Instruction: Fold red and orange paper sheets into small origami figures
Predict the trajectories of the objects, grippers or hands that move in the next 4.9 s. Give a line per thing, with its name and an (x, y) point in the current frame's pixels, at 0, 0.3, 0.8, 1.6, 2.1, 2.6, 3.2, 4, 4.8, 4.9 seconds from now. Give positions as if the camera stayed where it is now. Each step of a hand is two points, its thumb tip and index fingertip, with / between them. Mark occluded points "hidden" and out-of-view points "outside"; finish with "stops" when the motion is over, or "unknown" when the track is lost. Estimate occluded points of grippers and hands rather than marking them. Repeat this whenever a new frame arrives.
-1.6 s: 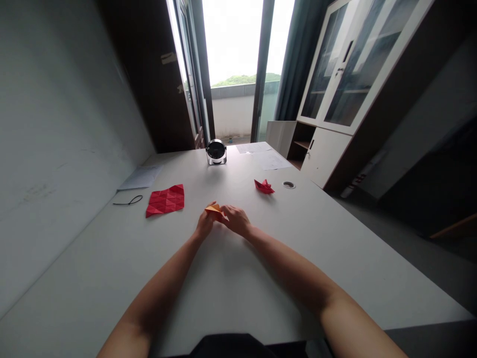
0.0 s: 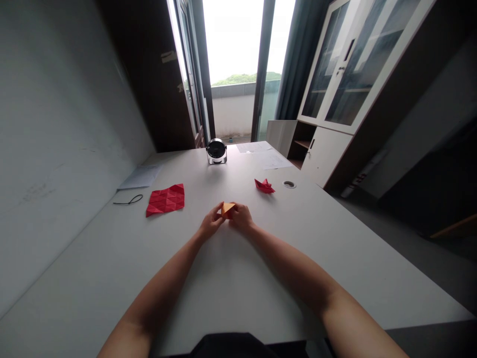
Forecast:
orange origami paper: (228, 210) (227, 211) (222, 215) (222, 216) (219, 213) (218, 217) (221, 215) stops
left hand: (226, 219)/(223, 203) (221, 210)/(223, 205) (217, 209)/(218, 208) (216, 209)/(217, 211) (213, 206)/(215, 210) (214, 207)/(213, 210) (216, 209)/(216, 209) (217, 210)/(217, 208) (219, 210)/(219, 211) (220, 212)/(220, 213)

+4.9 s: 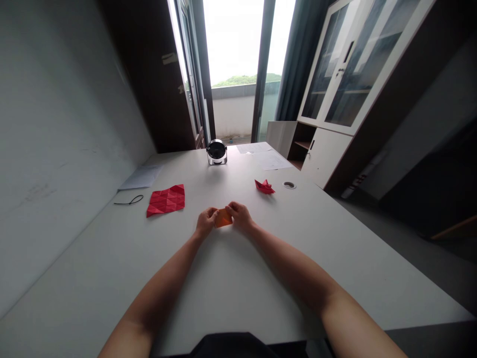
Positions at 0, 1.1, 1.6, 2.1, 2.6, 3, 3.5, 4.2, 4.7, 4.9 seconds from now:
orange origami paper: (224, 217) (222, 205) (223, 209) (222, 216) stops

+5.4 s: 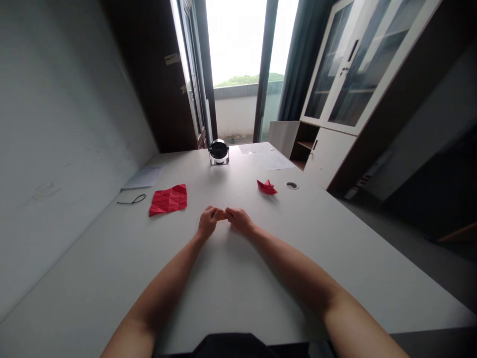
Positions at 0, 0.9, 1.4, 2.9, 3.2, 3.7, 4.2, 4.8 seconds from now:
left hand: (220, 210)/(222, 215) (216, 208)/(218, 213) (218, 209)/(220, 215) (219, 211)/(220, 211) (221, 212)/(221, 212) (220, 212)/(221, 212) (216, 209)/(217, 210) (207, 205)/(207, 207)

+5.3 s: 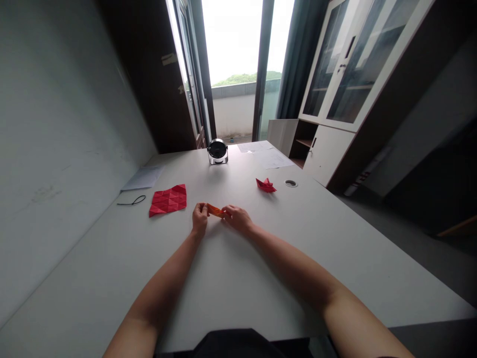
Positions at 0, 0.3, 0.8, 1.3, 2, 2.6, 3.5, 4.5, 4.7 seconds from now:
orange origami paper: (215, 211) (216, 210) (218, 209) (219, 210) (216, 211) (216, 211) (258, 186) (254, 190) (258, 189)
creased red paper sheet: (168, 200) (168, 200) (168, 200) (168, 200) (168, 200) (168, 200) (168, 200) (168, 200) (182, 198)
left hand: (207, 205)/(208, 207) (208, 205)/(207, 206) (211, 205)/(212, 205) (215, 207)/(217, 210) (220, 211)/(219, 213) (210, 206)/(215, 215) (204, 204)/(204, 214) (191, 206)/(187, 201) (204, 211)/(201, 205)
right hand: (226, 215)/(222, 212) (223, 216)/(223, 213) (224, 212)/(224, 216) (225, 213)/(224, 214) (222, 214)/(226, 218) (221, 216)/(226, 220) (264, 193)/(263, 194) (260, 194)/(257, 192) (250, 198)/(247, 195)

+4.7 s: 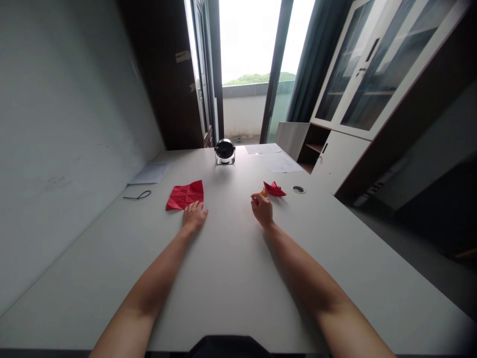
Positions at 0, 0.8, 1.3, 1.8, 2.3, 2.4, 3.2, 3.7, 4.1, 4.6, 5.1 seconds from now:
creased red paper sheet: (186, 196) (224, 213) (224, 215) (224, 216) (224, 216) (224, 217) (221, 214) stops
left hand: (206, 210)/(204, 205) (213, 215)/(211, 213) (213, 218)/(212, 206) (207, 213)/(209, 212) (206, 207)/(205, 206) (207, 208)/(206, 204) (214, 216)/(216, 208) (210, 213)/(210, 198) (216, 215)/(220, 212) (214, 219)/(221, 209) (217, 216)/(218, 209)
right hand: (255, 201)/(251, 198) (236, 211)/(235, 206) (234, 218)/(232, 205) (237, 213)/(236, 213) (239, 206)/(238, 202) (240, 208)/(237, 201) (227, 220)/(227, 209) (227, 220)/(227, 209) (227, 220)/(227, 209) (227, 220)/(226, 210) (228, 216)/(227, 202)

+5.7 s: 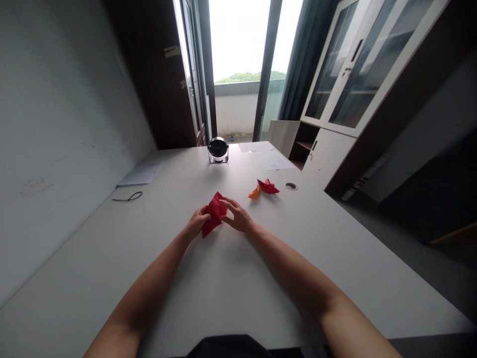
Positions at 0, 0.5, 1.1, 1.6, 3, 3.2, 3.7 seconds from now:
right hand: (222, 218)/(220, 200) (223, 214)/(220, 204) (223, 215)/(221, 217) (224, 212)/(228, 217) (222, 220)/(214, 213) (223, 220)/(215, 212) (224, 218)/(218, 212)

